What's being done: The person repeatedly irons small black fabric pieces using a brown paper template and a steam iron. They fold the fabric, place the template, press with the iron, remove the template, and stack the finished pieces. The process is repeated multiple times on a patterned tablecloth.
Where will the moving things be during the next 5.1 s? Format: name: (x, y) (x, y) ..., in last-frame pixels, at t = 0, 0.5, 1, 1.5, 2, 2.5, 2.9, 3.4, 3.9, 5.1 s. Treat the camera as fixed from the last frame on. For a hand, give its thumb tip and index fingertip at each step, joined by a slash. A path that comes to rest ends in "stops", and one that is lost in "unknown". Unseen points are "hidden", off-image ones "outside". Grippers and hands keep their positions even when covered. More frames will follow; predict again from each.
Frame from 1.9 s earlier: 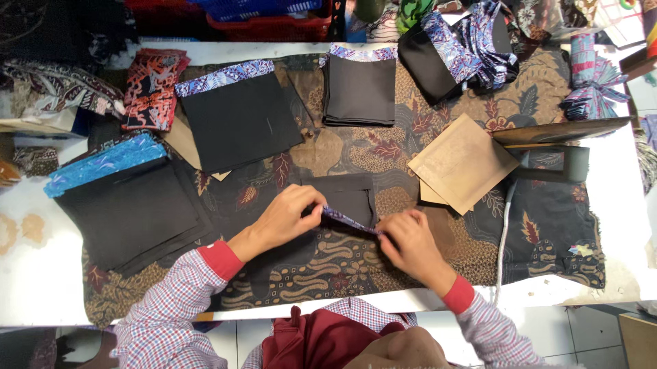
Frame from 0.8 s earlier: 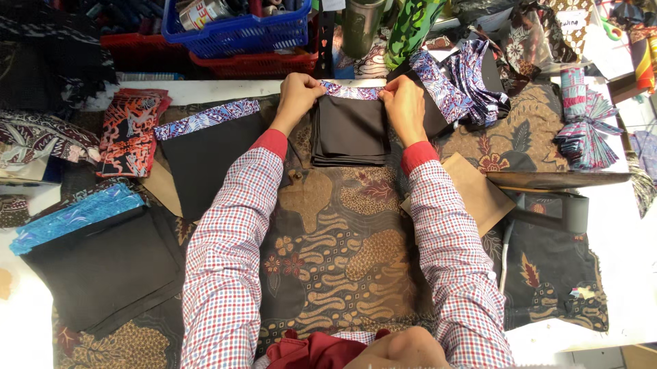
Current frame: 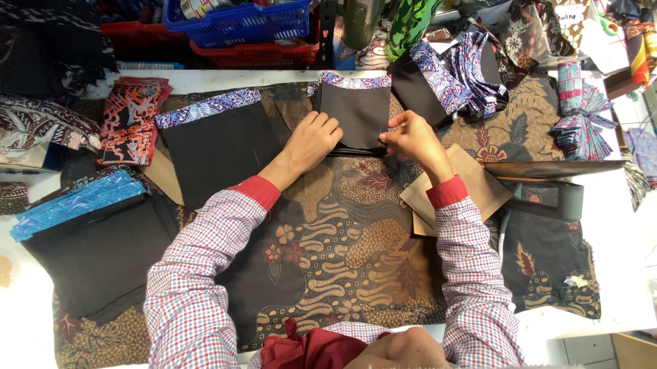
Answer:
small folded black fabric piece with purple patterned trim: (354, 111) (339, 122) stops
black fabric square with purple patterned trim: (218, 144) (218, 144) (218, 144) (218, 144) (218, 144) (219, 151) (226, 150) (283, 153) (320, 238) (310, 212)
black steam iron: (546, 184) (546, 184) (535, 167) (444, 152) (390, 180) (412, 194) (559, 160) (503, 178) stops
large brown paper template: (462, 188) (462, 188) (462, 188) (462, 188) (462, 188) (462, 188) (462, 188) (424, 196) (410, 197) (318, 250)
left hand: (331, 139)/(332, 137) (324, 149)/(325, 149) (311, 151)/(320, 146) (203, 110)/(194, 88) (208, 112)/(208, 100) (219, 119)/(213, 105) (223, 120)/(219, 118) (282, 178)/(281, 170) (332, 288)/(337, 280) (292, 288)/(282, 236)
right hand: (383, 136)/(393, 127) (419, 172)/(435, 166) (533, 180)/(547, 174) (447, 126)/(470, 124) (387, 157)/(414, 160) (417, 173)/(427, 170) (577, 163)/(587, 157) (467, 203)/(485, 202) (447, 197)/(456, 184) (341, 227)/(342, 202)

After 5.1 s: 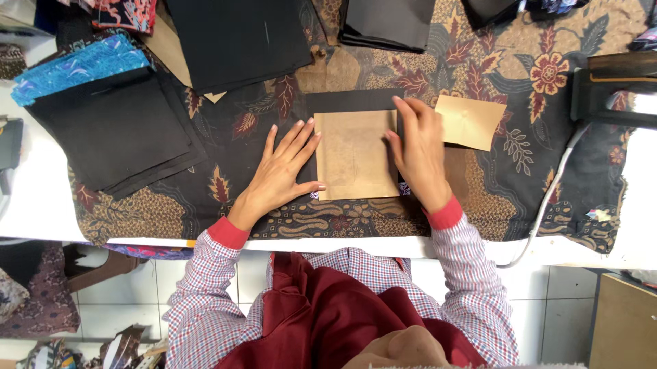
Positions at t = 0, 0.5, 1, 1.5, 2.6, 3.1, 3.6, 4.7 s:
left hand: (325, 191)/(319, 134) (324, 207)/(321, 133) (322, 201)/(324, 137) (317, 204)/(326, 142) (320, 199)/(326, 145) (324, 198)/(326, 144) (326, 196)/(329, 144) (365, 194)/(412, 163)
right hand: (391, 131)/(399, 101) (380, 205)/(382, 178) (387, 197)/(384, 181) (388, 200)/(385, 185) unknown

